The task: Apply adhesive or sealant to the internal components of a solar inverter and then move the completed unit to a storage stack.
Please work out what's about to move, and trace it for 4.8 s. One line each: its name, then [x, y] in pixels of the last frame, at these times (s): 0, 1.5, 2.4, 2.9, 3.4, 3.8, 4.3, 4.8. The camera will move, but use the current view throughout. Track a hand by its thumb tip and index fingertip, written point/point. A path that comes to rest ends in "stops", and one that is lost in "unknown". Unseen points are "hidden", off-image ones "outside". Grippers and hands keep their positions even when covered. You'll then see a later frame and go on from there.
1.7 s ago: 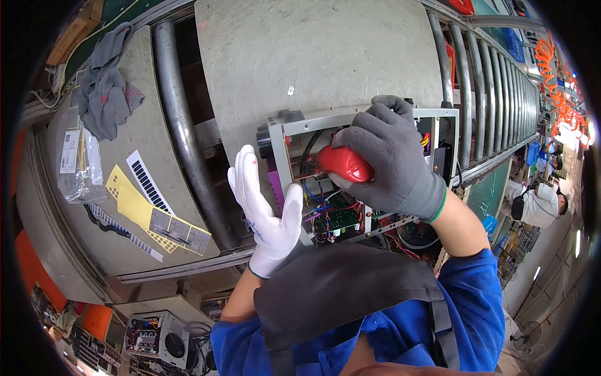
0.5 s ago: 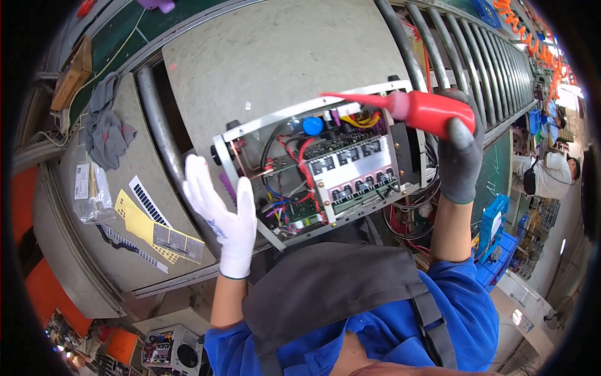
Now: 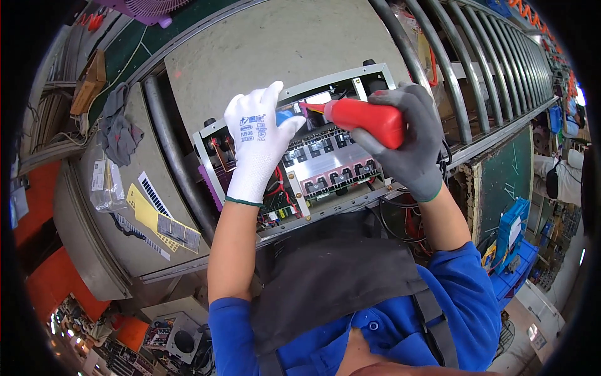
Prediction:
red squeeze bottle of adhesive: [362, 118] [374, 118] [384, 120] [430, 109] [425, 155] [372, 163] [366, 159] [368, 172]
left hand: [295, 118]/[278, 85] [262, 159]/[235, 127] [258, 158]/[229, 131] [330, 114]/[330, 63] [344, 98]/[330, 83] [338, 91]/[324, 75] [338, 94]/[324, 76] [343, 101]/[336, 81]
right hand: [358, 130]/[377, 99] [372, 126]/[391, 104] [374, 126]/[394, 107] [443, 120]/[455, 106] [442, 166]/[447, 147] [359, 151]/[387, 148] [353, 147]/[376, 140] [358, 161]/[381, 164]

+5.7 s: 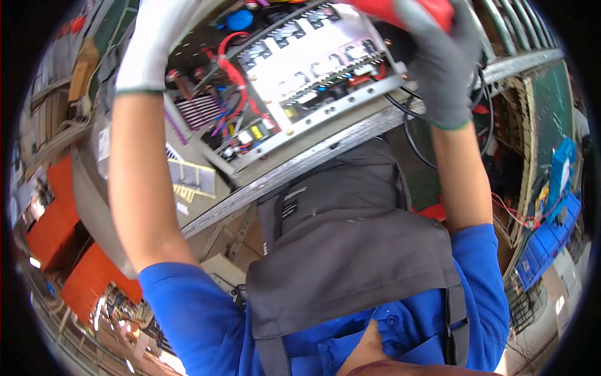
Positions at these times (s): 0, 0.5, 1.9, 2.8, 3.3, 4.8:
red squeeze bottle of adhesive: [399, 9] [312, 145] [285, 145] [363, 128] [425, 106] [529, 74]
open metal solar inverter chassis: [282, 70] [282, 70] [282, 70] [282, 70] [282, 70] [300, 40]
left hand: outside [171, 160]/[154, 146] [206, 150]/[198, 119] [273, 125]/[255, 109] [278, 126]/[273, 97] [281, 141]/[275, 126]
right hand: [407, 5]/outside [320, 170]/[333, 104] [292, 156]/[287, 118] [371, 153]/[394, 81] [451, 113]/[475, 56] [558, 86]/[533, 57]

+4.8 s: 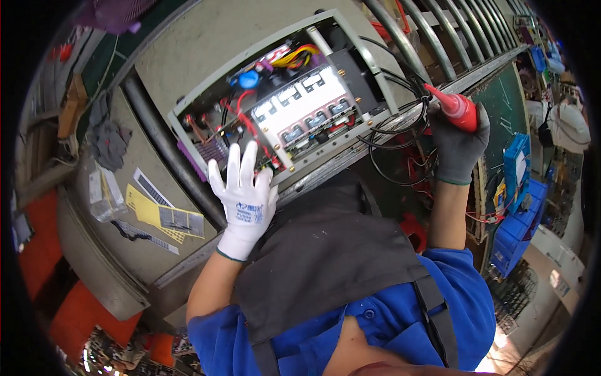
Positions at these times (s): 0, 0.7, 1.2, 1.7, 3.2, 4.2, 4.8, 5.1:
red squeeze bottle of adhesive: [457, 109] [417, 4] outside outside hidden outside outside outside
open metal solar inverter chassis: [282, 105] [234, 25] [217, 43] stops
left hand: [270, 187]/[267, 177] [151, 33]/[148, 20] [267, 29]/outside [262, 19]/outside [267, 21]/outside [260, 27]/outside [275, 33]/outside [259, 39]/outside
right hand: [483, 110]/[462, 93] [448, 5]/outside [331, 4]/outside outside outside outside outside outside

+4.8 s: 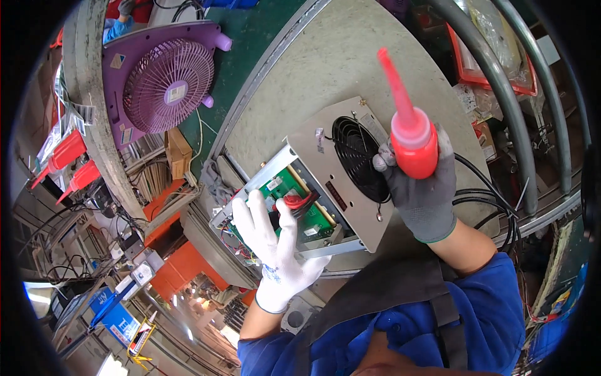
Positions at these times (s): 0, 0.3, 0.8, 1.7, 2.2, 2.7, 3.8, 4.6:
red squeeze bottle of adhesive: [413, 141] [404, 110] [312, 300] [253, 295] [273, 268] [225, 279] [358, 261] [421, 173]
open metal solar inverter chassis: [305, 193] [305, 193] [305, 193] [305, 193] [284, 177] [291, 131] [300, 168] [300, 168]
left hand: [333, 248]/[281, 193] [326, 230]/[283, 200] [248, 268]/[221, 263] [275, 252]/[236, 232] [223, 229]/[207, 212] [182, 168]/[183, 148] [241, 233]/[216, 216] [269, 215]/[214, 166]
right hand: [447, 126]/[405, 123] [438, 106]/[396, 113] [313, 323]/[327, 295] [266, 297]/[241, 298] [255, 303]/[259, 237] [240, 272]/[209, 289] [406, 339]/[380, 248] [480, 216]/[484, 137]

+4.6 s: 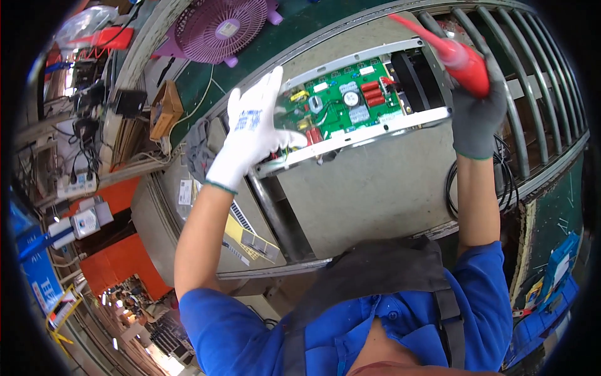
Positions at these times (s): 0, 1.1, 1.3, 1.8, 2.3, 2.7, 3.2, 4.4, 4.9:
red squeeze bottle of adhesive: [463, 65] [319, 148] [300, 135] [298, 125] [311, 125] [315, 124] [290, 132] [346, 115] [284, 137]
open metal solar inverter chassis: [343, 106] [362, 79] [361, 77] [363, 78] [361, 76] [363, 76] [365, 76] [350, 106] [350, 106]
left hand: [301, 141]/[280, 69] [272, 39]/[256, 21] stops
right hand: [489, 70]/[482, 49] [324, 150]/[325, 135] [301, 136]/[302, 122] [295, 126]/[297, 113] [304, 124]/[311, 110] [309, 126]/[319, 110] [289, 134]/[282, 123] [343, 125]/[358, 89] [285, 143]/[263, 120]

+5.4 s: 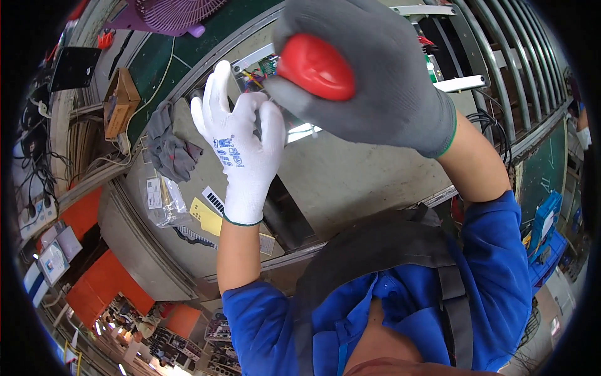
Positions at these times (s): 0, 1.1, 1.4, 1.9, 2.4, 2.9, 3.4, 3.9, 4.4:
red squeeze bottle of adhesive: [315, 68] [329, 88] [341, 72] [426, 93] [347, 57] [341, 55] [404, 73] [387, 73] [345, 67]
open metal solar inverter chassis: [362, 66] [362, 66] [362, 66] [348, 37] [346, 32] [333, 34] [331, 35] [336, 35] [354, 14]
left hand: [267, 106]/[263, 99] [261, 104]/[256, 101] [265, 106]/[262, 90] [231, 0]/outside outside outside outside outside outside
right hand: [278, 77]/[285, 43] [292, 105]/[301, 51] [314, 90]/[324, 49] [434, 97]/[460, 69] [342, 61]/[356, 40] [326, 54]/[346, 39] [414, 64]/[426, 57] [382, 70]/[402, 61] [342, 66]/[346, 51]

